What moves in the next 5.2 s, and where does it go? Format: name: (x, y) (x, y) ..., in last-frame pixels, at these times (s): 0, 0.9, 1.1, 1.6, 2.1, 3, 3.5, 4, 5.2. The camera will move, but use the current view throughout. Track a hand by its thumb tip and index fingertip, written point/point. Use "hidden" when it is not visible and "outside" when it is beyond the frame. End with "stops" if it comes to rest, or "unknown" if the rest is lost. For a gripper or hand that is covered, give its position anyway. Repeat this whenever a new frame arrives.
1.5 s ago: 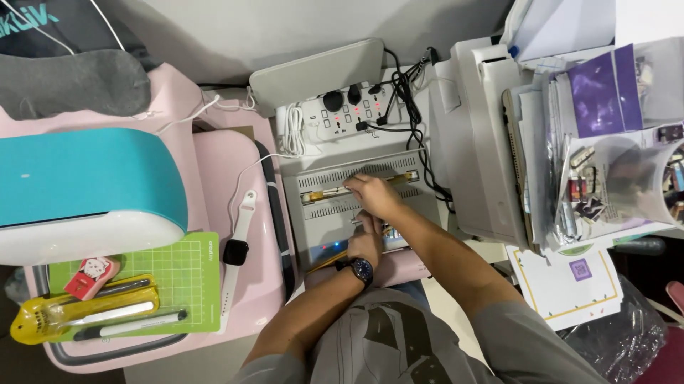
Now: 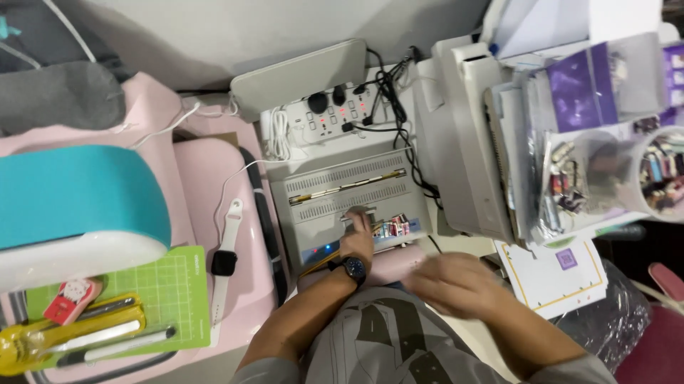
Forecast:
miniature black and white book: hidden outside outside (388, 198) (350, 188) (360, 183) hidden hidden hidden
left hand: (360, 232)/(361, 211) (366, 246)/(359, 208) (358, 234)/(358, 207) (362, 237)/(359, 210) (361, 233)/(356, 216) (361, 229)/(347, 215) (356, 230)/(359, 208) (354, 239)/(358, 208) (377, 237)/(356, 209)
right hand: (415, 290)/(407, 282) outside outside (395, 198)/(393, 194) (354, 188)/(355, 190) (369, 188)/(367, 187) (540, 334)/(523, 307) outside (375, 234)/(370, 237)

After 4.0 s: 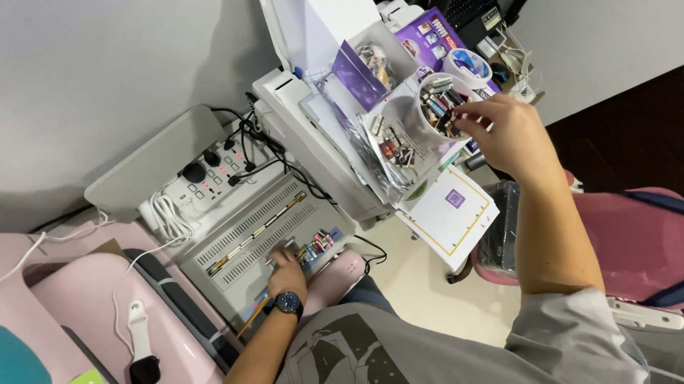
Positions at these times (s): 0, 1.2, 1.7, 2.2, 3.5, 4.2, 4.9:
miniature brown and white book: (457, 113) hidden (224, 249) (230, 248) (275, 225) (275, 219) hidden
left hand: (291, 278)/(280, 249) (309, 265)/(279, 251) (287, 255)/(267, 261) (310, 274)/(305, 277) (299, 272)/(285, 255) (297, 275)/(285, 255) (292, 277)/(284, 253)
right hand: (461, 122)/(458, 112) (278, 266)/(276, 271) (261, 249)/(257, 247) (231, 257)/(240, 248) (275, 225)/(274, 226) (281, 224)/(277, 224) (491, 116)/(491, 110)

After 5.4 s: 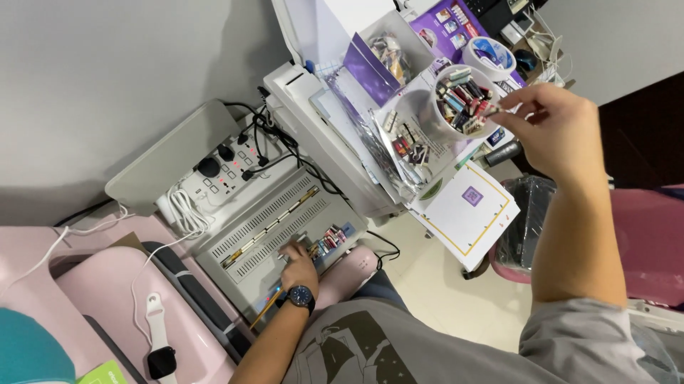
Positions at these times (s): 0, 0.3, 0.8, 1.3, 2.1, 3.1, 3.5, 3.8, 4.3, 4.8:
miniature book with pale cover: (492, 111) (426, 212) (290, 206) (297, 206) (296, 209) (298, 232) (301, 206) (298, 207) hidden hidden
right hand: (494, 117)/(504, 109) (443, 226)/(450, 212) (290, 210)/(290, 204) (296, 204)/(298, 205) (296, 208)/(295, 207) (302, 228)/(297, 224) (301, 209)/(298, 208) (298, 212)/(297, 213) (297, 206)/(300, 208) (302, 226)/(297, 226)

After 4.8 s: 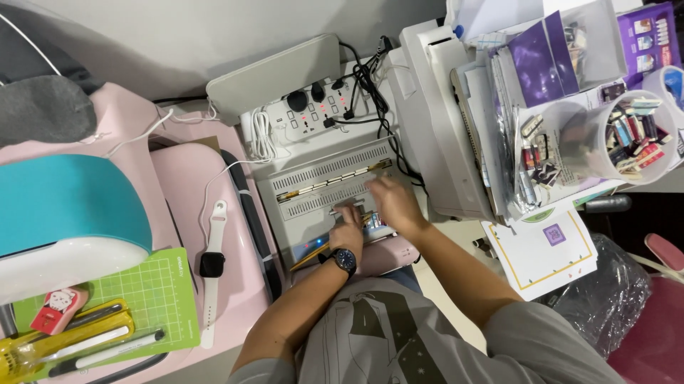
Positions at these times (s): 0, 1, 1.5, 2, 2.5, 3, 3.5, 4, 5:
miniature book with pale cover: hidden hidden hidden outside (672, 143) hidden hidden hidden hidden
miniature gray and white book: hidden hidden hidden hidden hidden hidden (628, 108) (604, 176) (306, 191)
left hand: (354, 227)/(346, 209) (353, 228)/(347, 205) (352, 230)/(344, 207) (346, 225)/(346, 205) (361, 244)/(349, 202) (350, 233)/(349, 204) (358, 245)/(350, 204) (351, 244)/(351, 206) (354, 234)/(349, 229)
right hand: (373, 190)/(367, 188) (371, 176)/(368, 173) (381, 228)/(391, 234) outside (674, 147)/(678, 137) (681, 135)/(670, 123) (637, 106)/(633, 101) (619, 184)/(631, 172) (308, 194)/(306, 193)

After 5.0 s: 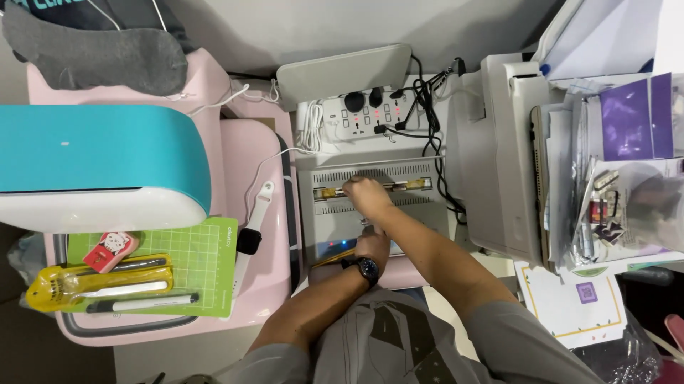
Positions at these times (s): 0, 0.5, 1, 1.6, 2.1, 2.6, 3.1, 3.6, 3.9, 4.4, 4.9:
left hand: (380, 242)/(376, 235) (380, 244)/(376, 242) (383, 237)/(374, 239) (376, 241)/(378, 245) (379, 241)/(377, 240) (383, 237)/(378, 235) (380, 235)/(379, 217) (381, 234)/(380, 219) (379, 236)/(381, 216) (385, 226)/(381, 215) (374, 233)/(380, 207)
right hand: (349, 192)/(347, 191) (347, 195)/(348, 196) (354, 195)/(348, 194) (358, 193)/(350, 194) (358, 194)/(349, 194) (359, 194)/(353, 194) (417, 192)/(410, 178) (417, 198)/(405, 185) (413, 193)/(401, 180) (541, 283)/(527, 267) outside

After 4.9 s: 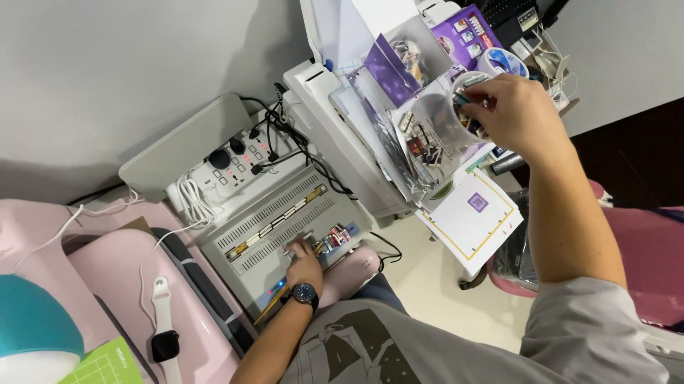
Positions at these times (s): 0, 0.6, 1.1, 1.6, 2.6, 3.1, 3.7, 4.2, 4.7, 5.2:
yellow pencil-like stick: (270, 305) (270, 305) (270, 305) (270, 305) (270, 305) (270, 305) (279, 298) (319, 265) (335, 275) (316, 248)
miniature blue book: (462, 98) (472, 122) (352, 217) (271, 230) (288, 218) hidden hidden hidden hidden hidden
left hand: (305, 264)/(296, 238) (305, 269)/(296, 238) (307, 253)/(295, 243) (311, 255)/(300, 246) (314, 260)/(302, 247) (312, 261)/(302, 246) (311, 260)/(303, 249) stops
right hand: (464, 107)/(466, 94) (485, 130)/(484, 121) (351, 223)/(353, 207) (272, 229)/(270, 228) (293, 217)/(290, 220) (321, 246)/(318, 238) (331, 265)/(319, 257) (341, 259)/(340, 257) (342, 275)/(338, 272) (319, 248)/(318, 243)

